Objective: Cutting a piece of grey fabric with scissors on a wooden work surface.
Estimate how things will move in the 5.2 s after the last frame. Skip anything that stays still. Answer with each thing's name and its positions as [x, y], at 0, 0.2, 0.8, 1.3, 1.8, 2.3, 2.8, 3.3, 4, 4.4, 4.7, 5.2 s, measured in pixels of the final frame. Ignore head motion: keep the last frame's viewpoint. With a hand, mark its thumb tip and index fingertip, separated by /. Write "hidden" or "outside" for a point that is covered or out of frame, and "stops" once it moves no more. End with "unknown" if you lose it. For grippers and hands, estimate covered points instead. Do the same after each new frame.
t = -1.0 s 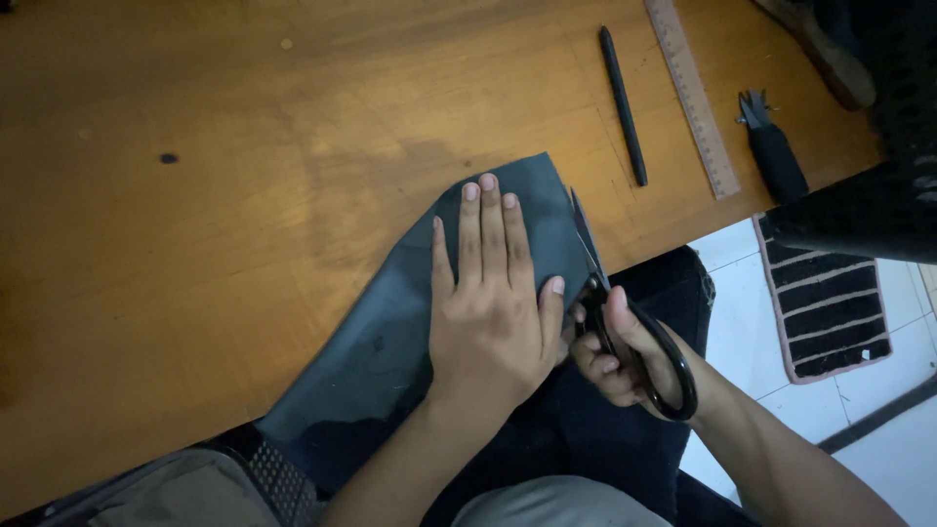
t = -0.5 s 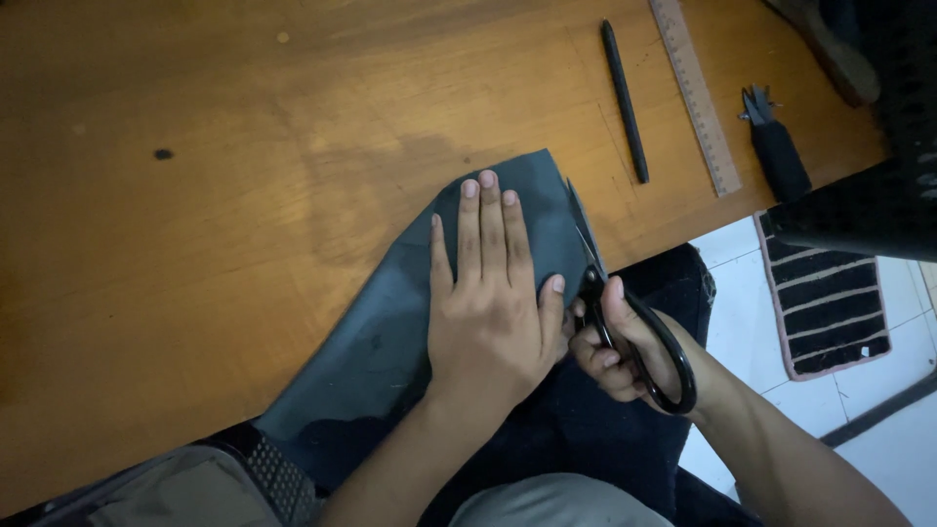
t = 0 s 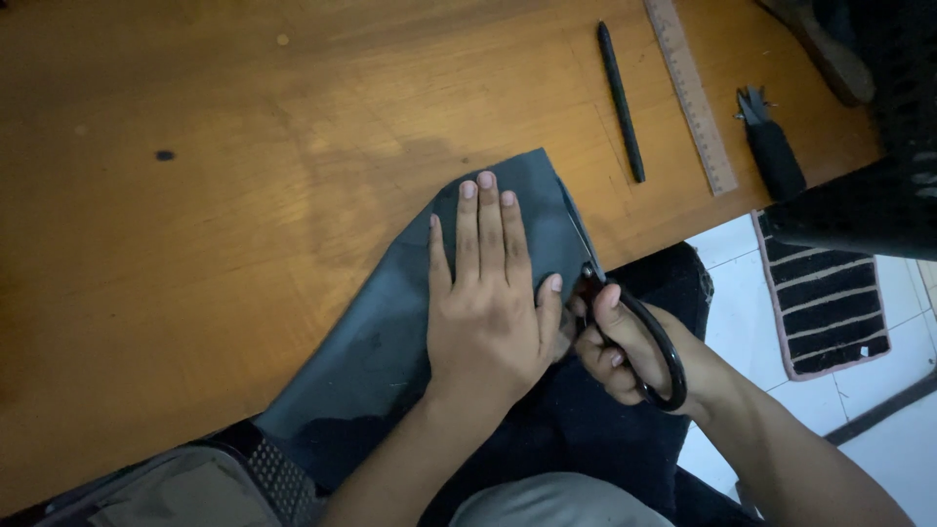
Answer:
grey fabric piece: [408, 319] [416, 336] [435, 353] [430, 347] stops
large black-handled scissors: [609, 300] [613, 319] [615, 339] [614, 327] [612, 326] [605, 315] [604, 316] [609, 317] [608, 319] [606, 313] stops
left hand: [556, 272]/[510, 193] [557, 295]/[513, 214] [549, 268]/[511, 190] [546, 267]/[504, 187] [546, 268]/[503, 186] [547, 269]/[508, 188] [539, 267]/[504, 189] stops
right hand: [608, 280]/[595, 339] [610, 298]/[581, 350] [613, 328]/[624, 393] [619, 310]/[582, 350] [605, 324]/[582, 357] [612, 296]/[616, 366] [608, 302]/[600, 355] [622, 304]/[574, 339] [605, 312]/[614, 375] [617, 297]/[572, 340] [609, 294]/[575, 342] [616, 291]/[571, 337]

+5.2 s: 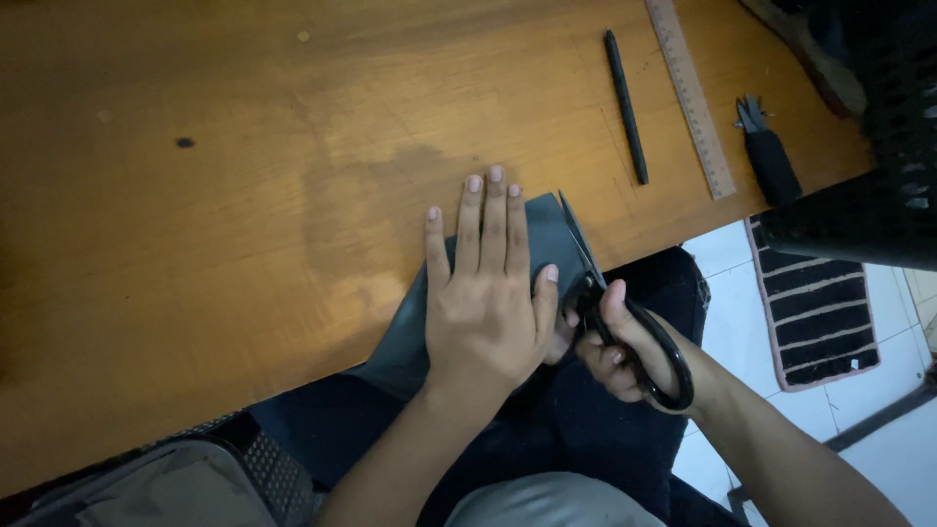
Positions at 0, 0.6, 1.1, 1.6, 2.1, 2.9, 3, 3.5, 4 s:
grey fabric piece: [436, 334] [435, 329] [435, 328] [434, 326] [435, 327] [436, 324] [433, 327] [428, 208] [422, 202]
large black-handled scissors: [609, 302] [608, 298] [610, 297] [607, 295] [609, 293] [609, 287] [619, 286] [732, 325] [725, 357]
left hand: [553, 265]/[514, 184] [555, 264]/[514, 182] [554, 265]/[515, 182] [553, 263]/[513, 183] [554, 265]/[514, 183] [539, 283]/[526, 204] [522, 282]/[512, 204] outside [446, 151]/[382, 47]
right hand: [622, 285]/[576, 331] [611, 279]/[582, 329] [618, 279]/[583, 328] [605, 276]/[583, 322] [607, 274]/[589, 326] [614, 261]/[573, 318] [626, 261]/[577, 319] [698, 347]/[685, 330] [731, 414]/[712, 335]

